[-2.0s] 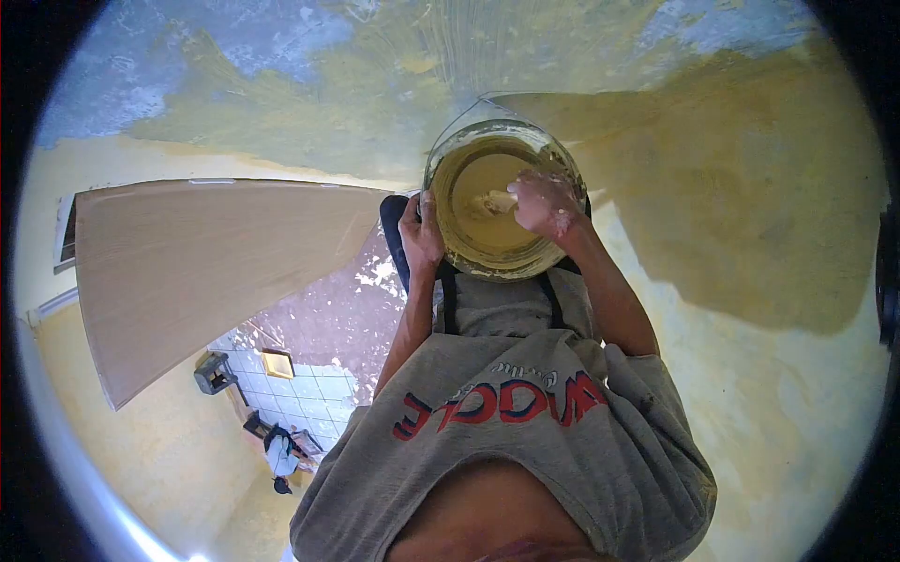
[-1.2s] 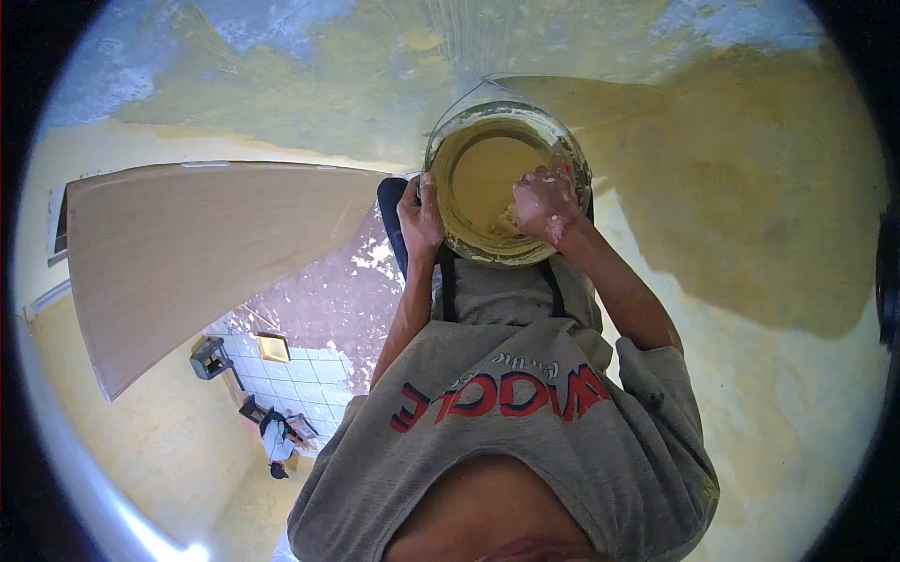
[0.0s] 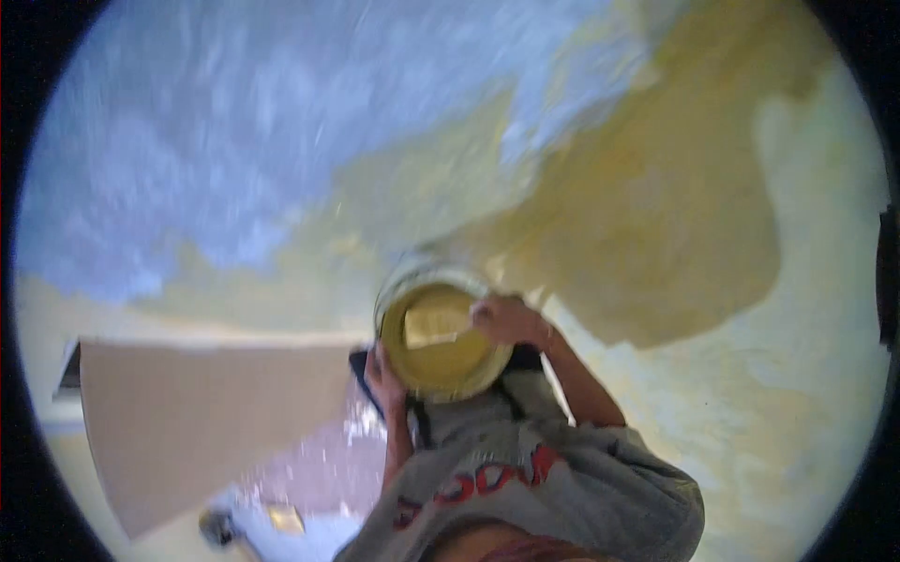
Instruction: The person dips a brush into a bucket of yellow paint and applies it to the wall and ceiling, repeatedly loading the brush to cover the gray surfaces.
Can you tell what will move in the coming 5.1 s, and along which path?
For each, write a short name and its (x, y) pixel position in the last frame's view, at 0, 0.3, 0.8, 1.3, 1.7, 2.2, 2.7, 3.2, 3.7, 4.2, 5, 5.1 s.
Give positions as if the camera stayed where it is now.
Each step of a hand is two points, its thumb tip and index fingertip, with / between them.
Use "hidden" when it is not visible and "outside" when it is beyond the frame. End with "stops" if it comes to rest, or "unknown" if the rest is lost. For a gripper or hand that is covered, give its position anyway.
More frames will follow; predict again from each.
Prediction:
paintbrush: (450, 322) (605, 149) hidden hidden (741, 68) hidden (700, 41) (632, 122) (771, 62) (587, 175) (552, 256) (533, 261)
right hand: (473, 320)/(480, 318) (628, 204)/(621, 195) unknown

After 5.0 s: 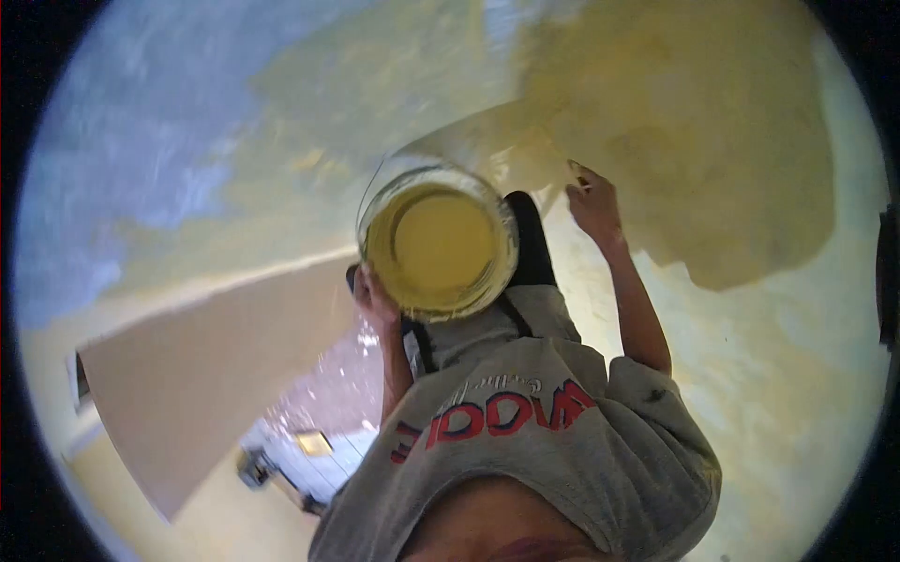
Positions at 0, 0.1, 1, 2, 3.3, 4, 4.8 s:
bucket of yellow paint: (439, 242) (439, 243) (434, 246) (421, 256) (425, 250) (429, 247) (433, 236)
paintbrush: (560, 157) (536, 163) (467, 217) hidden (461, 240) (446, 227) (465, 157)
right hand: (571, 187)/(571, 164) (558, 199)/(555, 174) (503, 217)/(498, 209) (462, 216)/(464, 213) (481, 241)/(481, 231) (488, 237)/(479, 215) (530, 184)/(517, 162)

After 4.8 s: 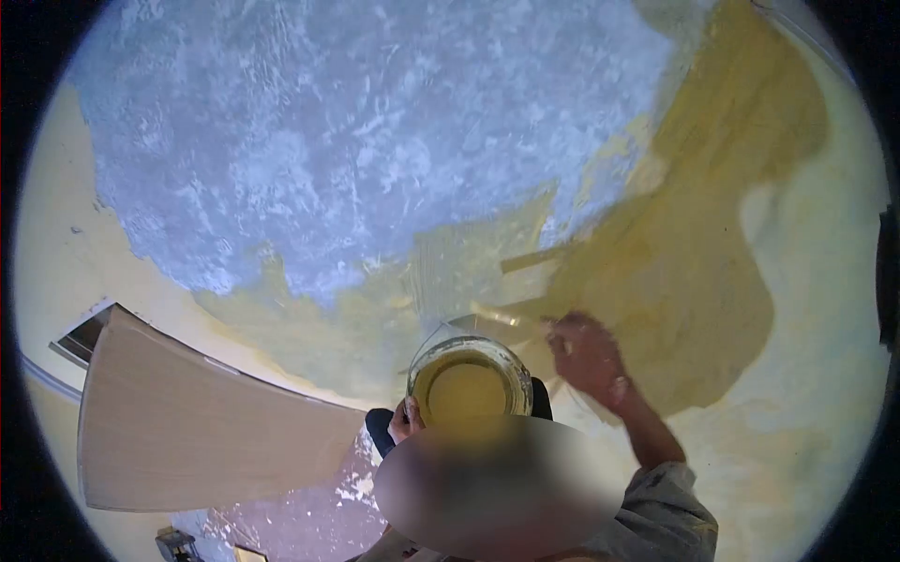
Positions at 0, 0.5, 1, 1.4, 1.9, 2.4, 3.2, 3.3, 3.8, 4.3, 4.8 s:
paintbrush: (517, 320) (533, 296) (548, 269) (551, 275) (554, 282) (556, 281) (560, 280) (563, 281) (635, 190) (577, 288) (579, 299)

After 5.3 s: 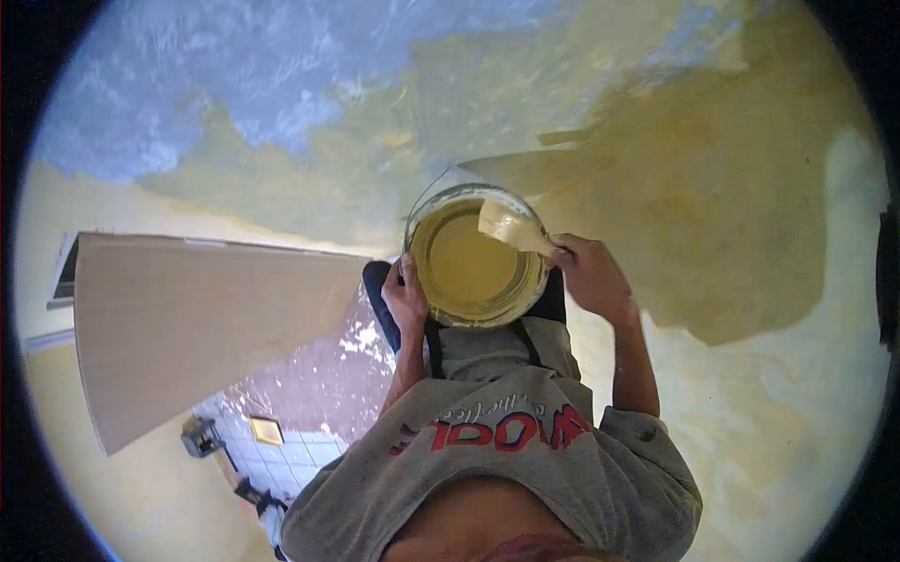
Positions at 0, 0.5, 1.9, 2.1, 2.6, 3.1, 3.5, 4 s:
bucket of yellow paint: (478, 256) (477, 255) (476, 256) (475, 256) (474, 257) (475, 259) (455, 259) (476, 256)
paintbrush: (523, 233) (468, 259) (489, 235) (496, 224) (493, 213) hidden (472, 125) (802, 36)
right hand: (555, 249)/(553, 248) (480, 259)/(487, 257) (515, 254)/(515, 232) (514, 249)/(516, 228) (542, 229)/(527, 208) unknown

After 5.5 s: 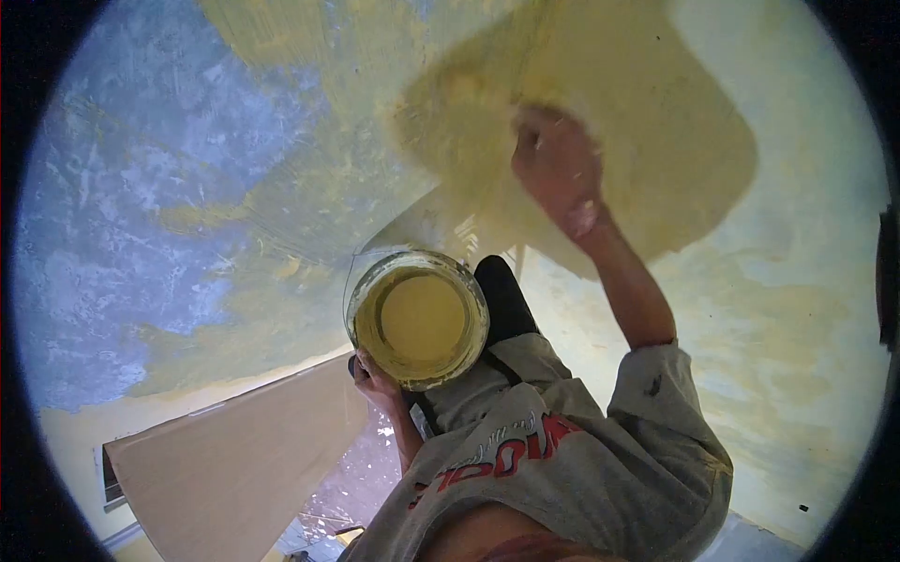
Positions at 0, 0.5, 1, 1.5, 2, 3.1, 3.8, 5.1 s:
paintbrush: (515, 104) (426, 277) (408, 334) (405, 329) (397, 336) (537, 90) (497, 37) (461, 115)
right hand: (528, 133)/(519, 113) (459, 279)/(456, 273) (422, 332)/(425, 322) (418, 315)/(415, 311) (420, 329)/(413, 323) (551, 144)/(553, 123) (553, 89)/(536, 27) (485, 180)/(480, 128)

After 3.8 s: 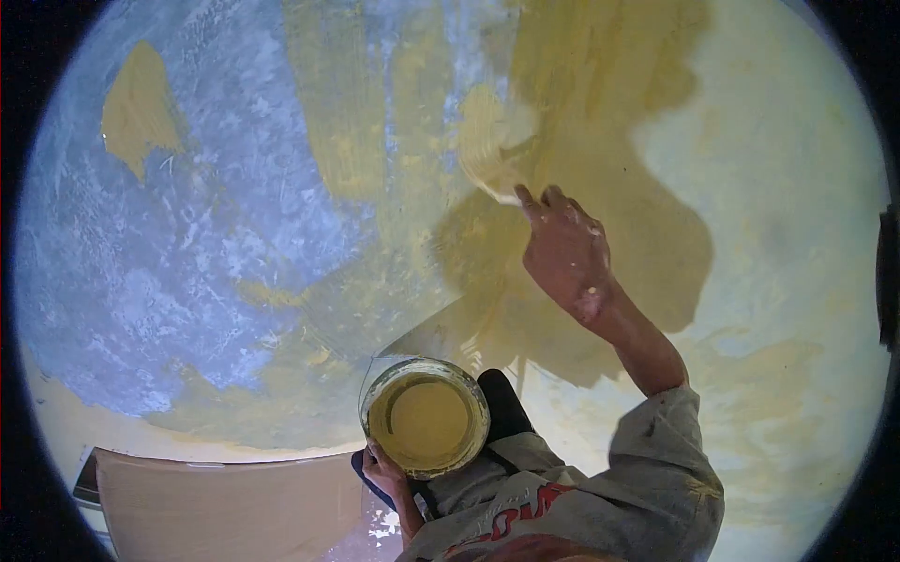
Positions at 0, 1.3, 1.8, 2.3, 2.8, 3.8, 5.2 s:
paintbrush: (501, 190) (472, 245) (475, 248) (452, 254) (459, 263) (445, 315) (409, 328)
right hand: (539, 229)/(528, 181) (489, 300)/(486, 257) (482, 308)/(487, 264) (459, 329)/(462, 280) (456, 323)/(462, 279) (452, 346)/(452, 315) (419, 371)/(415, 332)

